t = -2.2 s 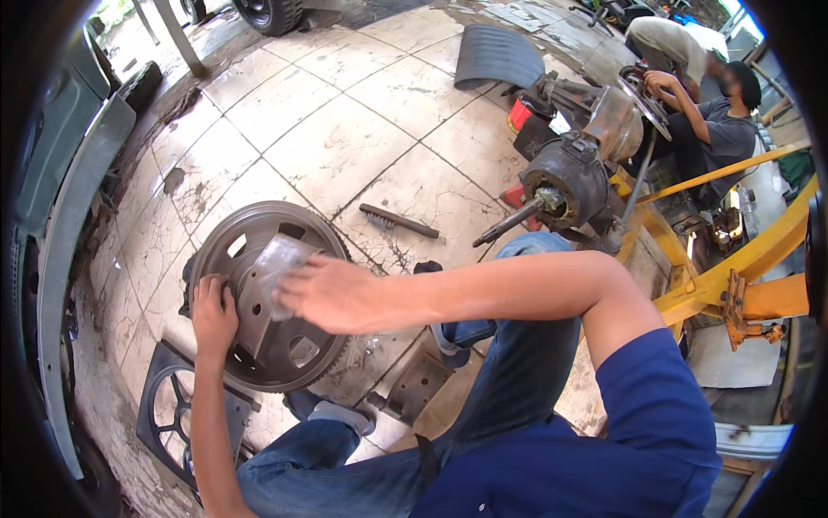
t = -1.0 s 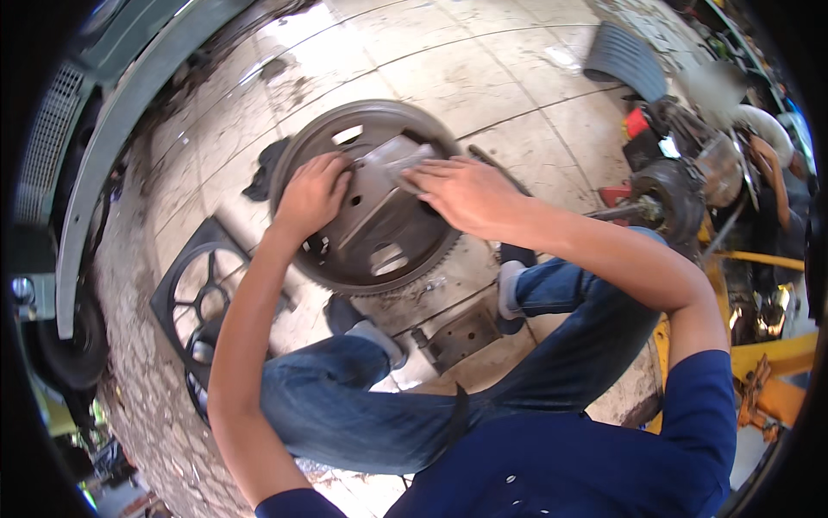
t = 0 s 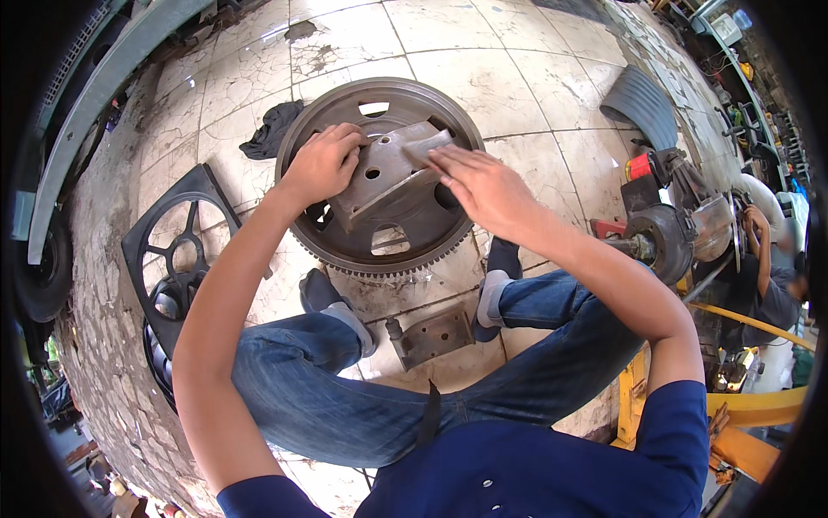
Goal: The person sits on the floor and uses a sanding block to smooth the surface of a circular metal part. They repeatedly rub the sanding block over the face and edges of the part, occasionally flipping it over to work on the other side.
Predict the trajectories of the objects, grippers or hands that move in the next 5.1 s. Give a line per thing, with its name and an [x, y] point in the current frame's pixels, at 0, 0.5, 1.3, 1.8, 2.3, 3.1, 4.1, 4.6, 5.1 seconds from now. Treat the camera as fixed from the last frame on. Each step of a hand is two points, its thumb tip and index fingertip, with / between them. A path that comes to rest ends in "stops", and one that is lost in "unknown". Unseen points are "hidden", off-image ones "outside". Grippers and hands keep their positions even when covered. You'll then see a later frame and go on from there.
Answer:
grey sandpaper piece: [428, 150] [424, 152] [414, 171] [406, 167] [407, 168] [416, 169] [427, 161] [411, 164] [416, 160]
right hand: [444, 185]/[430, 155] [442, 187]/[429, 159] [420, 190]/[412, 167] [422, 196]/[407, 168] [424, 196]/[415, 171] [435, 197]/[424, 168] [440, 204]/[418, 164] [431, 206]/[401, 172] [440, 205]/[407, 170]

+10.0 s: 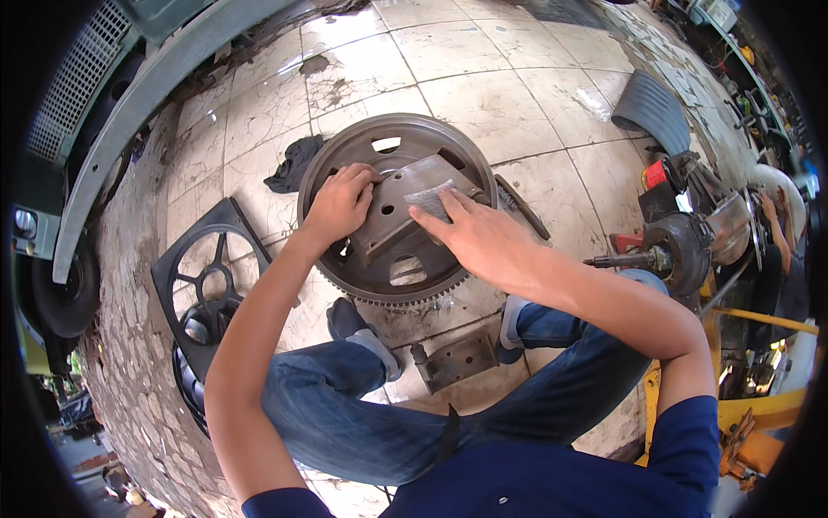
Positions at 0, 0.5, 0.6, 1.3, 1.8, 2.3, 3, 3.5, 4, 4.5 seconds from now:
grey sandpaper piece: [431, 201] [430, 197] [433, 203] [449, 194] [460, 185] [444, 191] [447, 192] [450, 193] [454, 192] [497, 167]
left hand: [368, 188]/[376, 180] [371, 186]/[377, 179] [371, 187]/[377, 180] [391, 193]/[398, 182] [394, 188]/[400, 175] [384, 186]/[388, 176] [379, 186]/[390, 173] [384, 186]/[389, 174] stops
right hand: [451, 231]/[417, 200] [466, 229]/[418, 199] [465, 229]/[417, 200] [474, 218]/[440, 186] [467, 228]/[444, 189] [457, 226]/[433, 187] [501, 175]/[488, 144] [469, 221]/[449, 181] [467, 224]/[448, 184] [492, 200]/[474, 167]

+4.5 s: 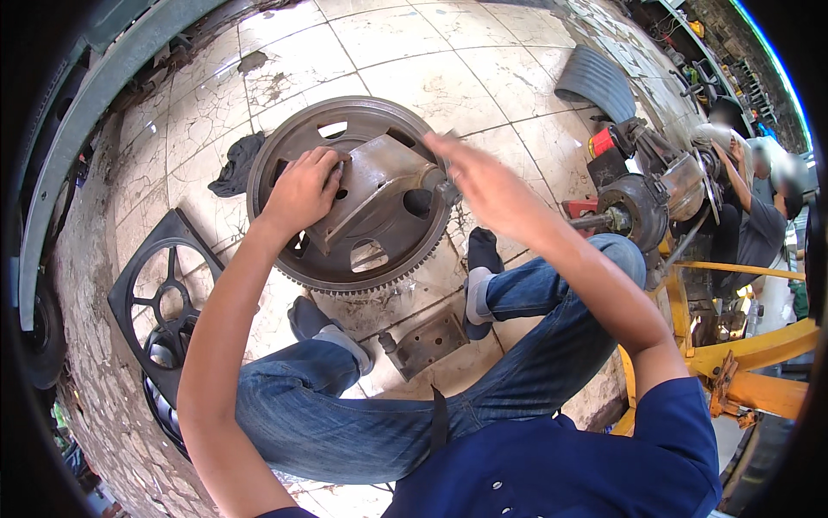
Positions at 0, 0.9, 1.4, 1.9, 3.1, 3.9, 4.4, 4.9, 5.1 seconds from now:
grey sandpaper piece: [446, 141] [415, 169] [408, 161] [406, 170] [390, 185] [389, 174] [388, 168] [382, 171] [352, 221]
left hand: [335, 174]/[339, 160] [395, 195]/[390, 139] [399, 192]/[391, 129] [395, 193]/[389, 142] [317, 160]/[317, 145] [307, 171]/[318, 165] [307, 174]/[319, 167] [316, 175]/[323, 166] [320, 173]/[327, 165]
right hand: [445, 174]/[423, 143] [423, 189]/[414, 165] [411, 182]/[403, 163] [408, 188]/[398, 169] [400, 204]/[384, 174] [370, 212]/[358, 182] [374, 202]/[365, 171] [382, 207]/[374, 177] [378, 234]/[360, 201]

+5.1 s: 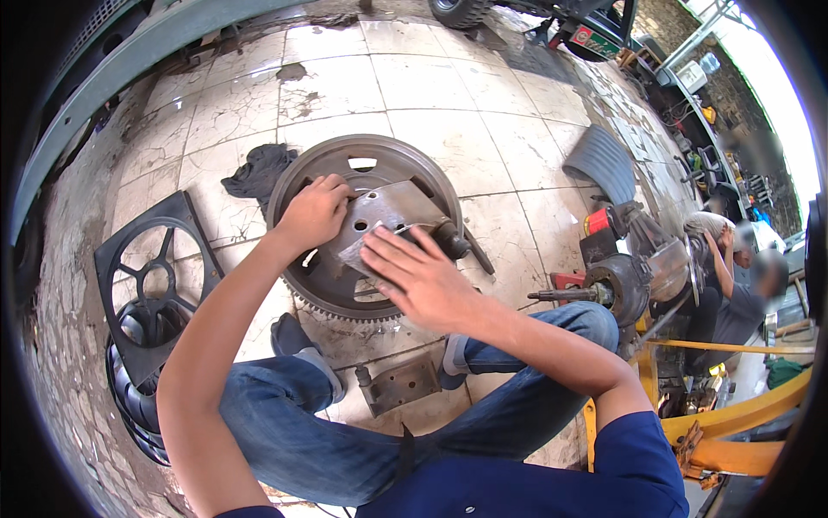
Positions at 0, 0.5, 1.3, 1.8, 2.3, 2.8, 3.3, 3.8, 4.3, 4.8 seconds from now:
grey sandpaper piece: [366, 253] [420, 214] [416, 218] [407, 230] [401, 224] [399, 217] [404, 219] [390, 222] [388, 227] [401, 210]
right hand: [388, 270]/[378, 236] [412, 247]/[402, 211] [427, 254]/[395, 215] [417, 247]/[388, 216] [417, 248]/[381, 225] [411, 251]/[376, 226] [421, 250]/[383, 233] [418, 251]/[378, 238] [410, 253]/[376, 228] [423, 242]/[386, 208]

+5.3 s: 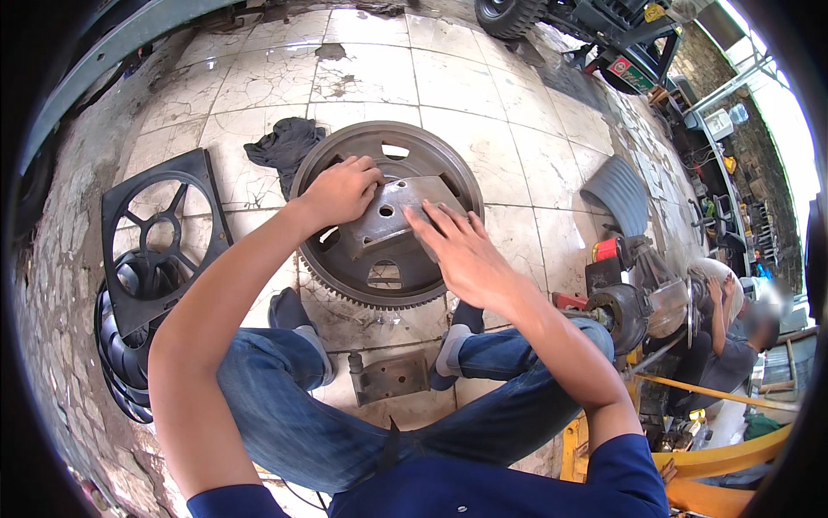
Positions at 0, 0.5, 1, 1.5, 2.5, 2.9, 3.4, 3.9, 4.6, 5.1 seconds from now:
grey sandpaper piece: [422, 218] [419, 209] [411, 209] [431, 231] [417, 231] [421, 230] [428, 230] [437, 224] [448, 216] [438, 214]
metal bracket plate with holes: [400, 212] [403, 209] [396, 210] [399, 213] [392, 217] [394, 211] [393, 214] [403, 214] [423, 207] [424, 205]
left hand: [369, 188]/[377, 182] [372, 186]/[379, 180] [370, 187]/[375, 180] [370, 188]/[376, 182] [365, 190]/[370, 186] [366, 185]/[373, 182] [366, 186]/[373, 182] [379, 189]/[389, 180] [416, 232]/[433, 196] [407, 228]/[434, 199]
right hand: [447, 251]/[414, 209] [443, 247]/[411, 207] [435, 245]/[405, 201] [425, 250]/[417, 211] [423, 262]/[418, 213] [414, 250]/[419, 212] [418, 249]/[428, 208] [491, 216]/[483, 186] [445, 238]/[437, 213] [427, 248]/[423, 211]

